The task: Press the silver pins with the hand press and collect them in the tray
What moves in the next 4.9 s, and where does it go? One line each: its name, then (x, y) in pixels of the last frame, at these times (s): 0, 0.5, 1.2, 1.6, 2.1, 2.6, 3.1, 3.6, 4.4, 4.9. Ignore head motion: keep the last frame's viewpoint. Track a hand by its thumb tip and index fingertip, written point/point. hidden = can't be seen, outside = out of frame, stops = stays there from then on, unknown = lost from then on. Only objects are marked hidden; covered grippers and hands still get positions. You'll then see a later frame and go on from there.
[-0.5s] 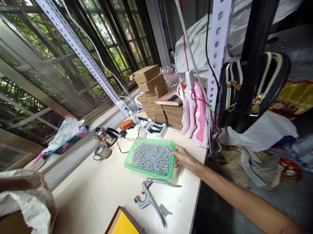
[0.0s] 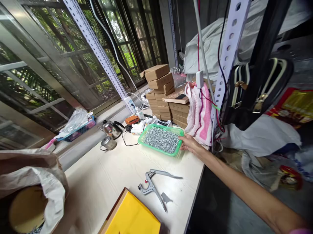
metal hand press: (152, 185) (152, 185) (153, 190) (152, 184) outside outside outside outside outside outside
right hand: (175, 136)/(177, 136) (180, 142)/(183, 129) (159, 205)/(161, 191) (158, 188)/(159, 188) outside outside outside unknown

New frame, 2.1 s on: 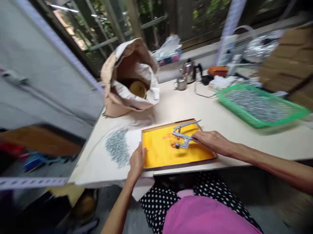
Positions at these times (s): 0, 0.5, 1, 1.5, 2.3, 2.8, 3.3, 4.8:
metal hand press: (185, 137) (178, 144) (178, 145) (177, 143) (177, 140) (178, 141) (175, 139) (169, 143)
silver pin: hidden hidden hidden hidden (154, 140) (172, 150) (167, 148) (164, 151)
left hand: (142, 149)/(139, 144) (121, 141)/(121, 137) (126, 139)/(126, 140) (126, 137)/(129, 137) (156, 139)/(154, 138) (172, 148)/(170, 150) (169, 148)/(167, 150) (169, 151)/(161, 155)
right hand: (195, 140)/(195, 143) (187, 144)/(187, 144) (185, 145)/(185, 144) unknown

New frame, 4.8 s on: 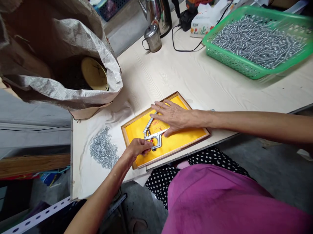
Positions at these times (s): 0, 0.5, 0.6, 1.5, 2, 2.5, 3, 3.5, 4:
left hand: (157, 144)/(151, 149) (157, 144)/(151, 149) (156, 144)/(150, 150) (163, 132)/(164, 130) (168, 140)/(169, 140) (109, 137)/(109, 139) (128, 138)/(126, 139) (156, 142)/(152, 143) (158, 145)/(155, 147)
right hand: (164, 134)/(154, 119) (163, 135)/(159, 121) (163, 135)/(161, 122) (166, 127)/(168, 127) (164, 119)/(167, 120) (165, 116)/(166, 120) (165, 113)/(167, 116) (167, 111)/(168, 114) unknown

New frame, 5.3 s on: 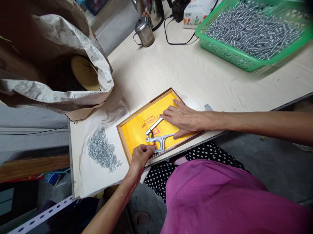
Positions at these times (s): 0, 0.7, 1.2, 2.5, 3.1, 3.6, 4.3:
metal hand press: (157, 136) (158, 134) (159, 134) (148, 126) (134, 130) (153, 134) (153, 132)
left hand: (159, 145)/(154, 151) (160, 138)/(155, 130) (162, 136)/(160, 125) (148, 132)/(153, 131) (149, 147)/(148, 151) (101, 141)/(104, 141) (103, 138)/(105, 140)
right hand: (171, 135)/(162, 119) (172, 135)/(167, 123) (166, 135)/(160, 124) (157, 111)/(155, 113) (148, 110)/(151, 112) (162, 115)/(167, 116) (163, 134)/(162, 134)

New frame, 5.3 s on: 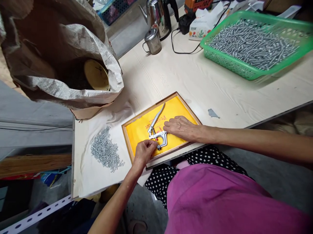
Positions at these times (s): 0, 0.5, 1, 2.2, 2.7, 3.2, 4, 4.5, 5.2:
silver pin: (157, 143) (159, 145) (158, 146) hidden hidden hidden (151, 144) hidden hidden
left hand: (159, 142)/(157, 148) (159, 143)/(157, 148) (158, 143)/(157, 149) (172, 125)/(168, 128) (155, 144)/(157, 143) (129, 145)/(131, 145) (126, 137)/(126, 139) (160, 140)/(158, 145) (165, 141)/(159, 148)
right hand: (169, 130)/(166, 133) (169, 132)/(162, 125) (166, 130)/(163, 121) (171, 123)/(172, 123) (168, 130)/(169, 128) (168, 129)/(170, 131) (174, 126)/(175, 130) stops

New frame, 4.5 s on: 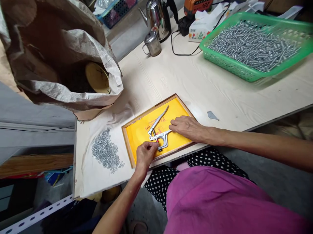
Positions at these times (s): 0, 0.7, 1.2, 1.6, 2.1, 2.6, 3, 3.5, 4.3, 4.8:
metal hand press: (160, 134) (159, 135) (160, 135) (161, 136) (161, 136) (167, 134) (164, 131) (156, 135) (157, 136) (159, 134)
left hand: (159, 142)/(157, 147) (164, 143)/(158, 150) (163, 144)/(158, 150) (160, 146)/(159, 151) (163, 142)/(159, 136) (172, 134)/(170, 129) (171, 138)/(171, 136) (119, 137)/(122, 136) (107, 139)/(111, 139) (155, 144)/(153, 145)
right hand: (174, 128)/(174, 131) (174, 128)/(174, 131) (161, 113)/(162, 116) (171, 133)/(166, 118) (172, 135)/(172, 125) (174, 131)/(174, 129) (172, 125)/(172, 123) (170, 115)/(171, 119) (170, 116)/(171, 120) (171, 113)/(173, 116)

